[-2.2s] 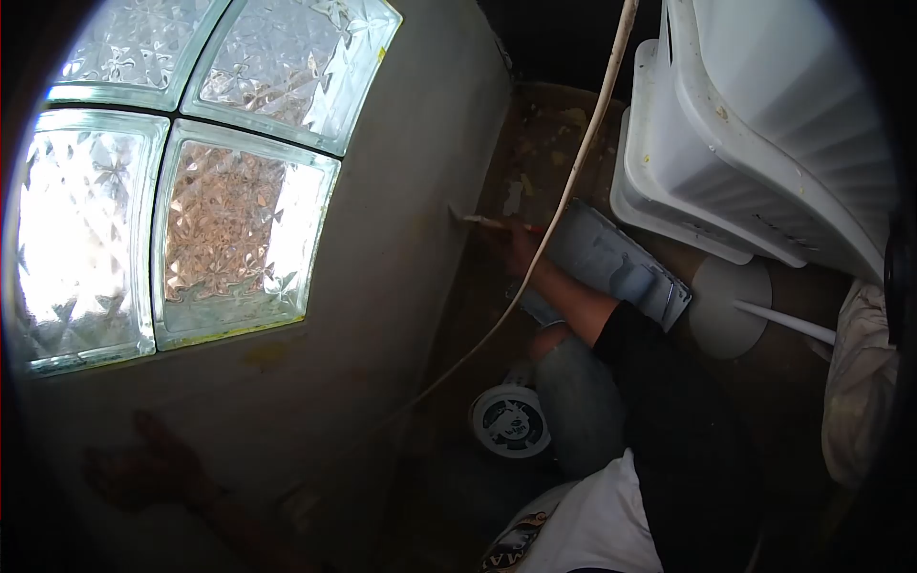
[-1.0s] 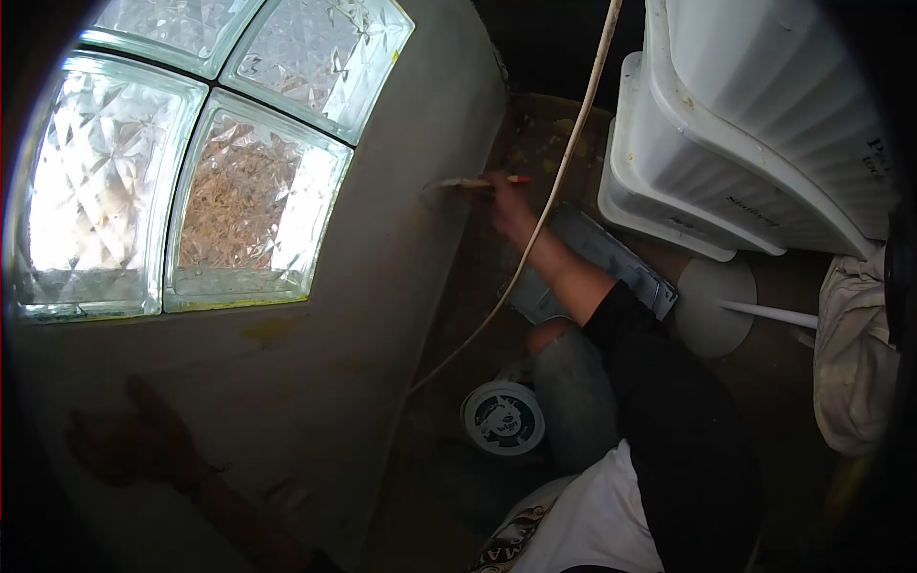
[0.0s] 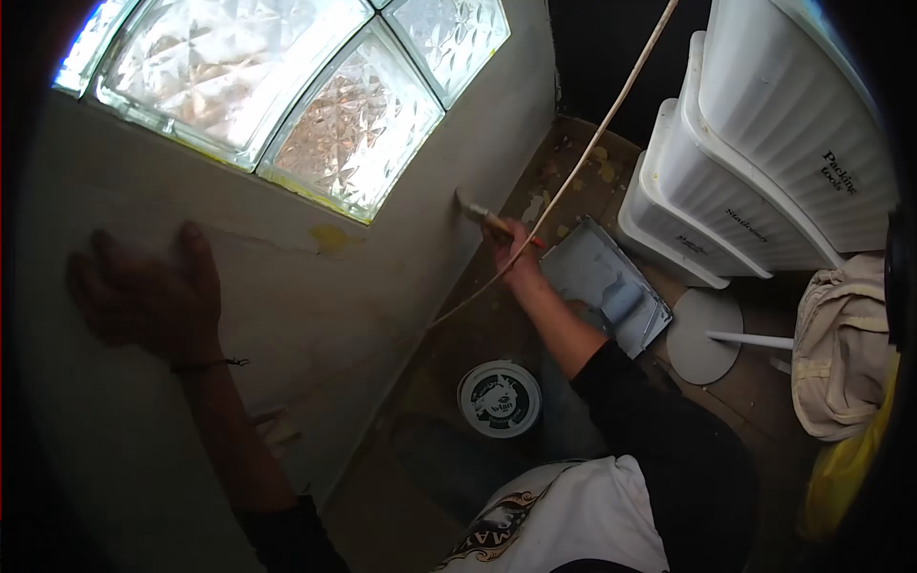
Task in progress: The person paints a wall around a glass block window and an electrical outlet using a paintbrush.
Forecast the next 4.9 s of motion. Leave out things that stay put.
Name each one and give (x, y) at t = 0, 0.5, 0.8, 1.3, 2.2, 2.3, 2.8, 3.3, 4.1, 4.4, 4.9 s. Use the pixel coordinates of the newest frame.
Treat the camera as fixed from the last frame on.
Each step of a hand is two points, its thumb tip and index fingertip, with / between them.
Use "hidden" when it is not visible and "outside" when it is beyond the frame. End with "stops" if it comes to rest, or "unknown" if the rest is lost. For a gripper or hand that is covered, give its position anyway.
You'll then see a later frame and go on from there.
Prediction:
paintbrush with red-tipped wooden handle: (494, 222) (533, 165) (471, 257) (529, 182) (493, 264) (490, 265) (503, 242) (542, 169) (499, 239) (480, 249) (471, 275)
left hand: (191, 218)/(99, 221) (181, 223)/(104, 228) (182, 224)/(108, 227) (177, 230)/(114, 244) (193, 213)/(115, 212) (193, 211)/(115, 208) (187, 215)/(113, 216) (186, 215)/(112, 210) (191, 213)/(112, 209) (191, 219)/(109, 216) (183, 227)/(106, 226)
right hand: (513, 218)/(508, 217) (539, 169)/(533, 170) (487, 237)/(483, 239) (545, 188)/(534, 185) (513, 254)/(506, 252) (512, 256)/(506, 254) (513, 242)/(514, 237) (545, 166)/(548, 161) (501, 238)/(501, 243) (489, 236)/(492, 235) (488, 262)/(485, 265)

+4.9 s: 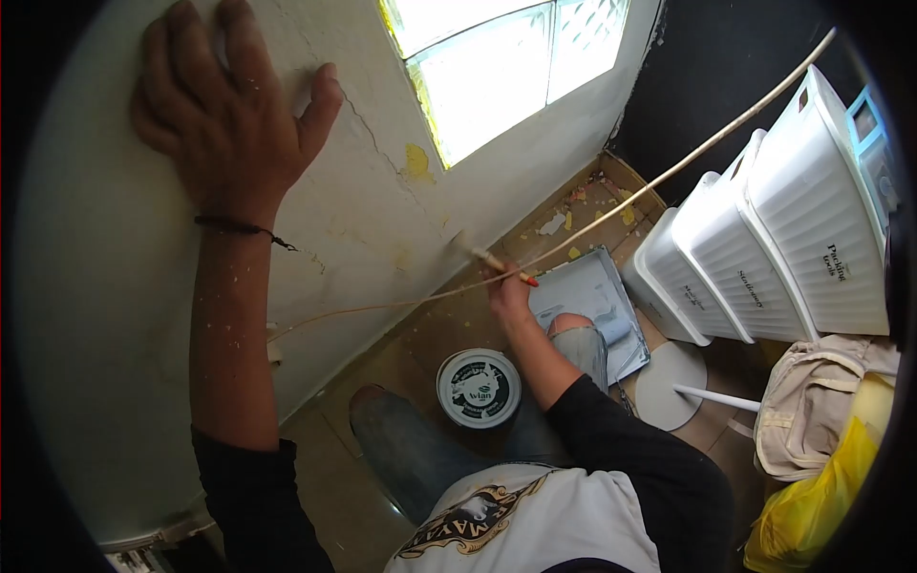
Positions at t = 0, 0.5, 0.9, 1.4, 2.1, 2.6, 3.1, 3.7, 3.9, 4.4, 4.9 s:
paintbrush with red-tipped wooden handle: (491, 261) (598, 209) (598, 289) (604, 302) (600, 324) (616, 309) (607, 278) (661, 77) (640, 120) (679, 58) (654, 96)
beige electrical cable: (599, 221) (599, 221) (599, 221) (599, 221) (603, 236) (611, 179) outside (556, 2) (553, 20) (519, 11) (504, 18)
left hand: (331, 57)/outside (330, 59)/outside (286, 67)/(241, 17) (316, 61)/(264, 6) (545, 318)/(530, 288) (468, 320)/(453, 305) unknown
right hand: (512, 254)/(506, 256) (611, 208)/(609, 208) (597, 282)/(600, 283) (608, 295)/(611, 297) (600, 328)/(600, 318) (623, 307)/(618, 306) (625, 289)/(612, 282) (677, 98)/(667, 91) (659, 123)/(651, 123) (697, 66)/(690, 66) (657, 90)/(658, 96)

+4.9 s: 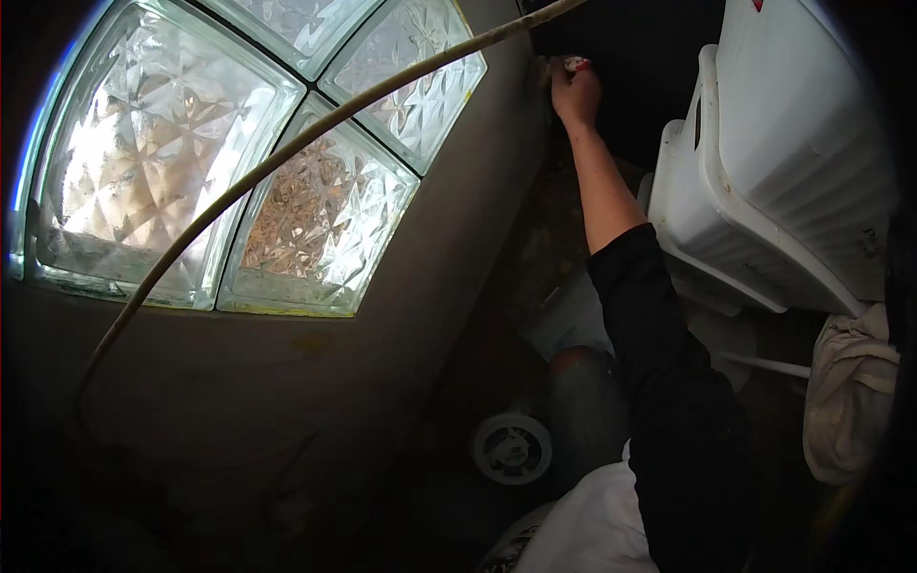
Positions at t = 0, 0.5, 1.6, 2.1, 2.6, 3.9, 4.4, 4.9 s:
paintbrush with red-tipped wooden handle: (557, 66) (562, 122) (572, 81) (562, 127) (567, 129) (414, 371) (553, 258) (598, 305)
beige electrical cable: (279, 158) (212, 166) (212, 149) (182, 148) (272, 146) (98, 421) (249, 501) (263, 476)
right hand: (556, 58)/(563, 63) (562, 113)/(564, 112) (588, 83)/(587, 79) (567, 123)/(566, 123) (567, 135)/(565, 131) (436, 372)/(429, 369) (563, 263)/(562, 255) (600, 292)/(602, 293)

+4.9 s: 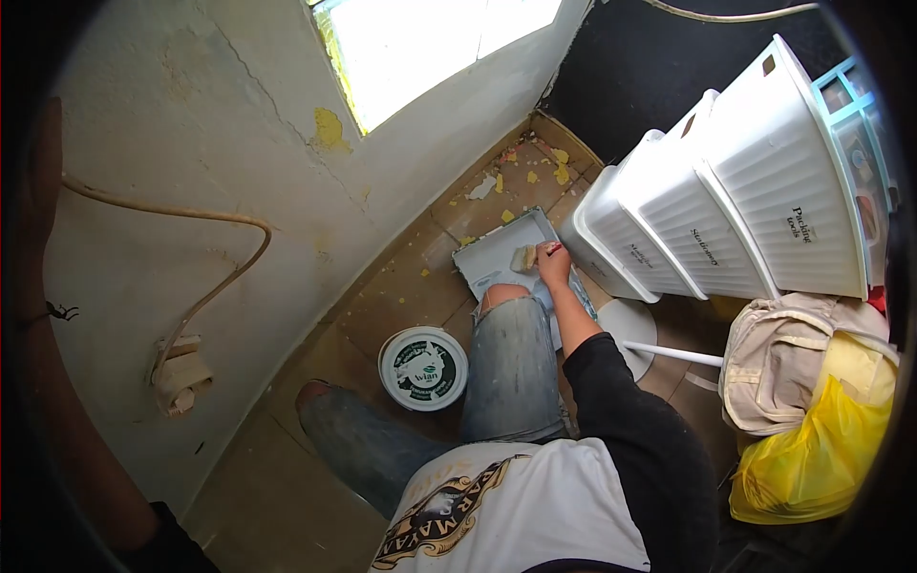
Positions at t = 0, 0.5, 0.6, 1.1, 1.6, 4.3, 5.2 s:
paintbrush with red-tipped wooden handle: (534, 255) (539, 260) (531, 271) (538, 269) (535, 230) hidden (527, 244)
beige electrical cable: (236, 218) (224, 219) (226, 220) (201, 226) hidden hidden hidden
right hand: (540, 243)/(541, 246) (538, 263)/(540, 259) (531, 270)/(535, 266) (540, 269)/(543, 268) (565, 238)/(560, 231) unknown

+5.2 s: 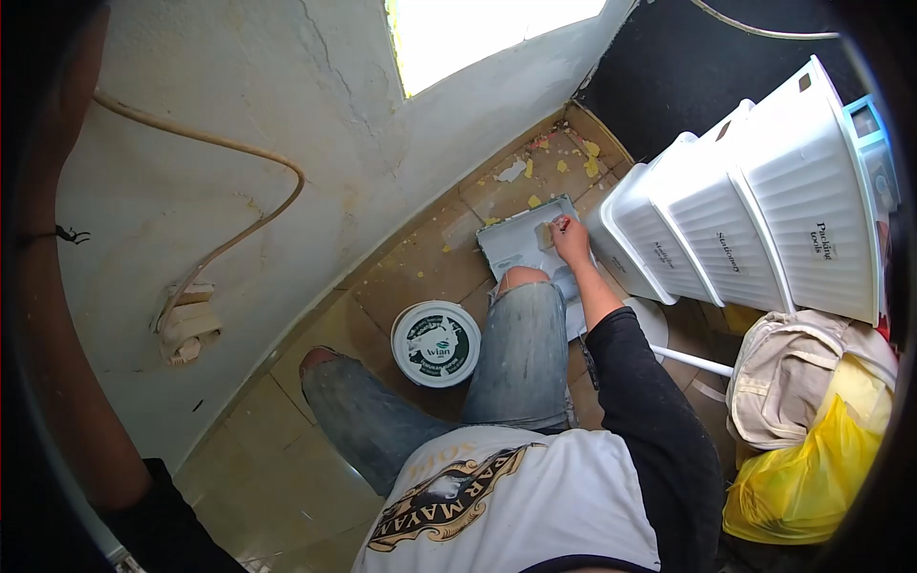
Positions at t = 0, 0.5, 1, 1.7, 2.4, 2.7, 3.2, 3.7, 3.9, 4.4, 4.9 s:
paintbrush with red-tipped wooden handle: (552, 231) (538, 247) (571, 229) (413, 222) (424, 226) (438, 156) (430, 199) (468, 175) (447, 154) (440, 188) (443, 149)
beige electrical cable: hidden hidden (202, 155) (135, 203) (159, 169) (166, 156) (179, 153) (154, 156) (137, 159) (143, 188) (128, 201)
right hand: (551, 225)/(555, 224) (540, 249)/(541, 243) (591, 234)/(590, 229) (435, 220)/(435, 212) (442, 215)/(440, 215) (475, 167)/(469, 162) (426, 211)/(431, 204) (484, 174)/(479, 170) (457, 150)/(448, 146) (468, 185)/(461, 182) (483, 159)/(477, 148)

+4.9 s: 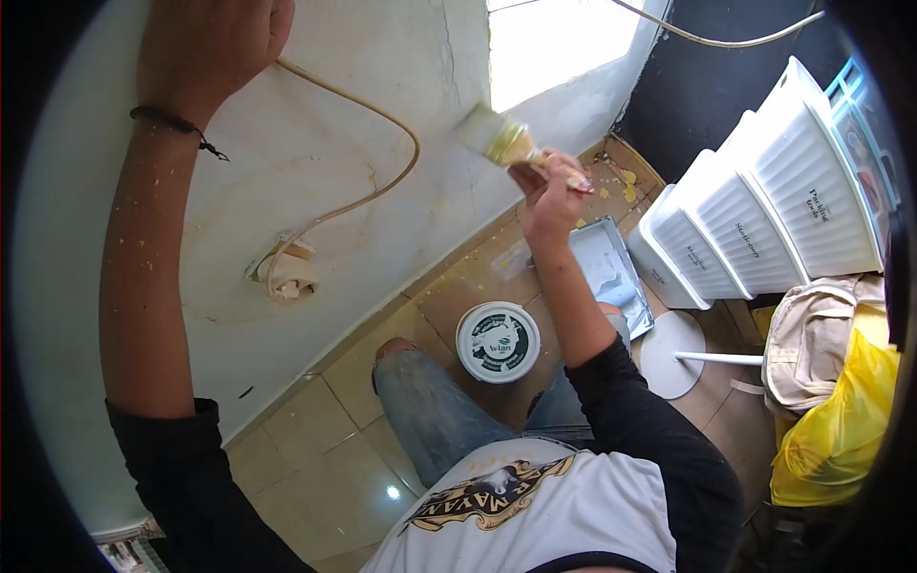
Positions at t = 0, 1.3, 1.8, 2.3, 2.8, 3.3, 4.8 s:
paintbrush with red-tipped wooden handle: (524, 150) (477, 178) (471, 165) (447, 72) (452, 60) (593, 249) (547, 243)
beige electrical cable: (358, 102) (344, 95) outside outside outside (375, 121) (372, 122)
right hand: (554, 157)/(548, 151) (498, 197)/(486, 192) (499, 202)/(486, 196) (490, 124)/(471, 113) (490, 120)/(470, 107) (595, 244)/(596, 241) (566, 247)/(566, 245)

